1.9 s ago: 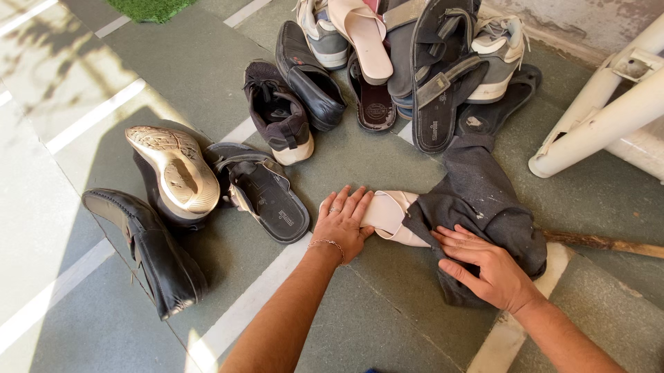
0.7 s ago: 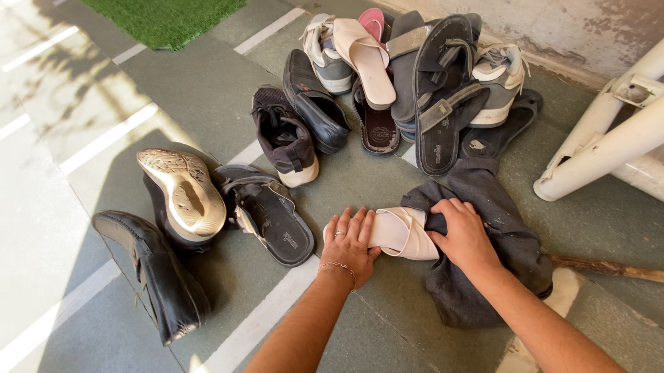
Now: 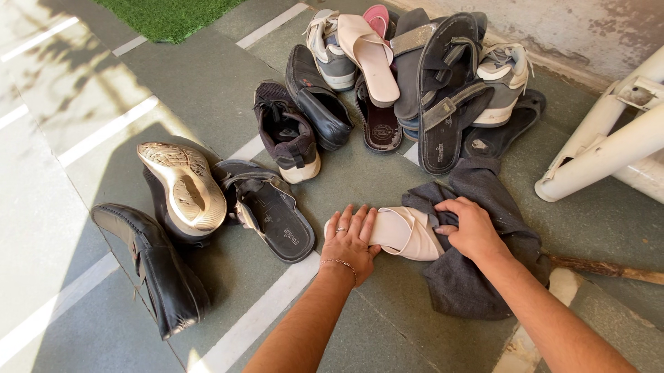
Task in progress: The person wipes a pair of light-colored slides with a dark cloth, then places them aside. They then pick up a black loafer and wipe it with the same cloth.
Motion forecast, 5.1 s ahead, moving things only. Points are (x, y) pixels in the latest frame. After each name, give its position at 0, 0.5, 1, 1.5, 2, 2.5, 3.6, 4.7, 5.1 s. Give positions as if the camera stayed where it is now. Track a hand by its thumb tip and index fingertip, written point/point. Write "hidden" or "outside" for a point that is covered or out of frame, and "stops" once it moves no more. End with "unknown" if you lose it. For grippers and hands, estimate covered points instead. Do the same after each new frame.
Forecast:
right hand: (438, 230)/(438, 207) (429, 241)/(442, 209) (442, 217)/(444, 208) (438, 253)/(442, 215) (445, 227)/(446, 209) (437, 238)/(445, 213) (440, 246)/(443, 217) (451, 233)/(448, 216) (440, 257)/(447, 220)

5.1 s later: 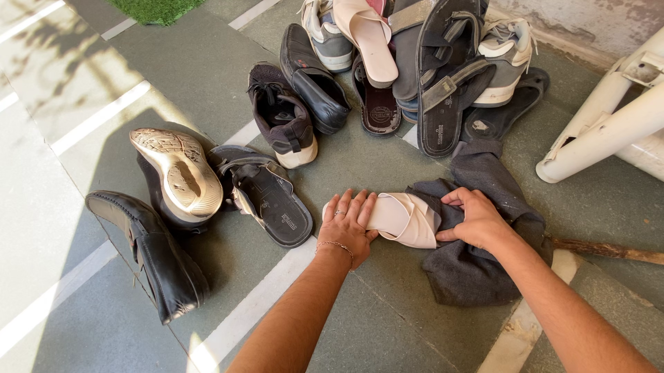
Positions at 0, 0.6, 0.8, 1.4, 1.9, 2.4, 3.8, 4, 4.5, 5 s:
pale pink cross-strap slide: (389, 217) (391, 216) (392, 217) (370, 217) (333, 218) (388, 231) (394, 218) (379, 219) (357, 212) (373, 215)
dark gray cloth: (486, 228) (498, 226) (503, 218) (462, 213) (461, 210) (469, 211) (469, 219) (464, 203) (454, 211) (461, 207)
left hand: (378, 230)/(373, 193) (381, 230)/(377, 193) (384, 234)/(375, 193) (366, 242)/(364, 194) (370, 244)/(378, 199) (369, 249)/(377, 196) (348, 242)/(325, 216) (343, 241)/(323, 217) (362, 250)/(351, 213) (369, 255)/(356, 214)
right hand: (440, 239)/(446, 202) (455, 191)/(461, 191) (456, 179)/(454, 177) (383, 239)/(375, 207) (391, 252)/(374, 216) (417, 212)/(410, 188) (497, 183)/(502, 169) (411, 210)/(393, 181) (379, 233)/(370, 202) (388, 225)/(401, 204)

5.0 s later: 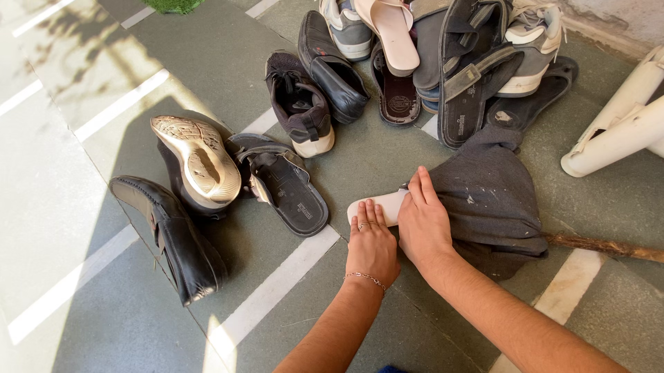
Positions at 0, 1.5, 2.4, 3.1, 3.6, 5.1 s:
pale pink cross-strap slide: (391, 207) (404, 209) (402, 210) (394, 214) (408, 221) (411, 221)
dark gray cloth: (485, 202) (496, 207) (492, 211) (493, 224) (506, 231) (532, 235)
right hand: (407, 217)/(421, 197) (425, 200)/(425, 174) (404, 233)/(421, 225) (434, 207)/(435, 184) (448, 243)/(442, 215) (464, 241)/(457, 214)

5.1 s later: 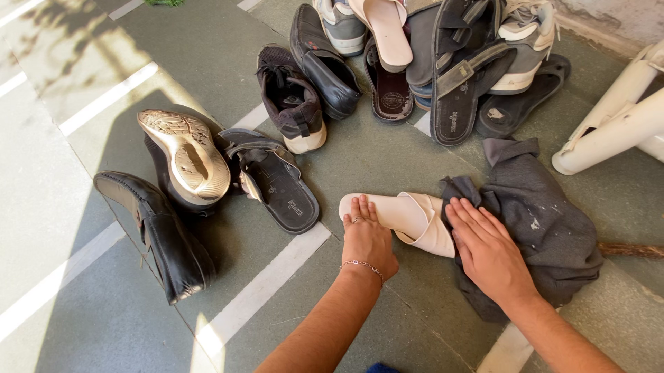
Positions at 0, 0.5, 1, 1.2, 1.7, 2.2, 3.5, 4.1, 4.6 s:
dark gray cloth: (524, 228) (531, 229) (532, 226) (529, 222) (537, 225) (535, 222) (540, 231) stops
left hand: (385, 252)/(368, 205) (384, 250)/(369, 203) (391, 260)/(370, 205) (389, 254)/(373, 213) (372, 220)/(372, 205) stops
right hand: (457, 235)/(450, 208) (491, 251)/(461, 227) (467, 239)/(455, 220) (462, 232)/(450, 208) (474, 239)/(466, 208) (473, 235)/(460, 204) (462, 246)/(463, 188) (456, 241)/(443, 177) (466, 240)/(449, 177)

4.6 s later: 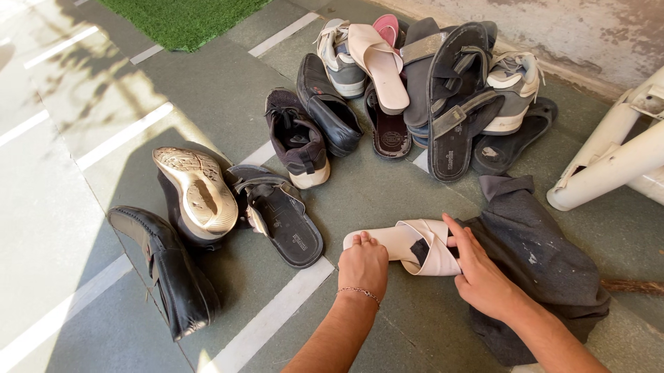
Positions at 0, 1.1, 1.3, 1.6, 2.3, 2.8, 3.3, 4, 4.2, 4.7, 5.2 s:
pale pink cross-strap slide: (405, 246) (400, 247) (407, 247) (407, 246) (410, 249) (414, 253) (424, 259) (421, 262) (425, 265) (402, 276) (408, 275)
dark gray cloth: (534, 267) (523, 264) (531, 267) (527, 265) (530, 266) (528, 265) (537, 256) (527, 234) (535, 254) (533, 269) (518, 273)
left hand: (374, 259)/(373, 244) (439, 319)/(419, 274) (433, 315)/(427, 278) (423, 304)/(421, 279) (416, 308)/(419, 289) (413, 319)/(421, 275) (412, 313)/(424, 274) (410, 307)/(422, 275) (413, 312)/(426, 281) (384, 291)/(394, 281) (392, 266)/(375, 248)
right hand: (464, 278)/(445, 216) (437, 271)/(431, 249) (431, 271)/(424, 245) (430, 258)/(427, 239) (417, 252)/(425, 247) (430, 247)/(437, 242) (485, 248)/(481, 249) (492, 262)/(491, 254) (474, 261)/(484, 254) (449, 278)/(457, 268) (411, 284)/(411, 266)

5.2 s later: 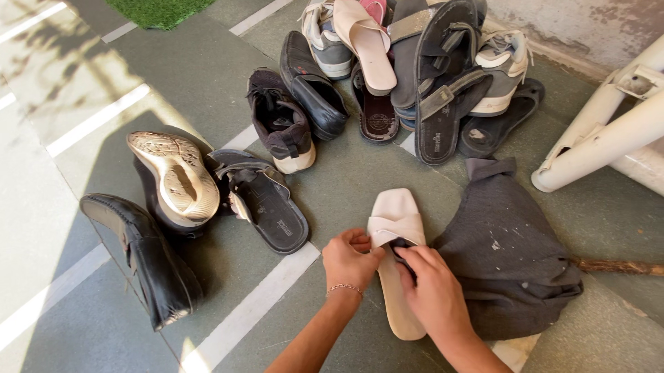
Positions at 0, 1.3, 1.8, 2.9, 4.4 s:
pale pink cross-strap slide: (395, 257) (384, 228) stops
dark gray cloth: (503, 251) (496, 239) (498, 238) (496, 235) (500, 232)
left hand: (380, 248)/(362, 231) (365, 261)/(389, 205) (345, 258)/(373, 200) (343, 253)/(373, 207) (336, 248)/(374, 209)
right hand: (398, 265)/(398, 248) (412, 276)/(386, 255) (417, 278)/(391, 256) (424, 269)/(398, 256) (442, 264)/(412, 250)

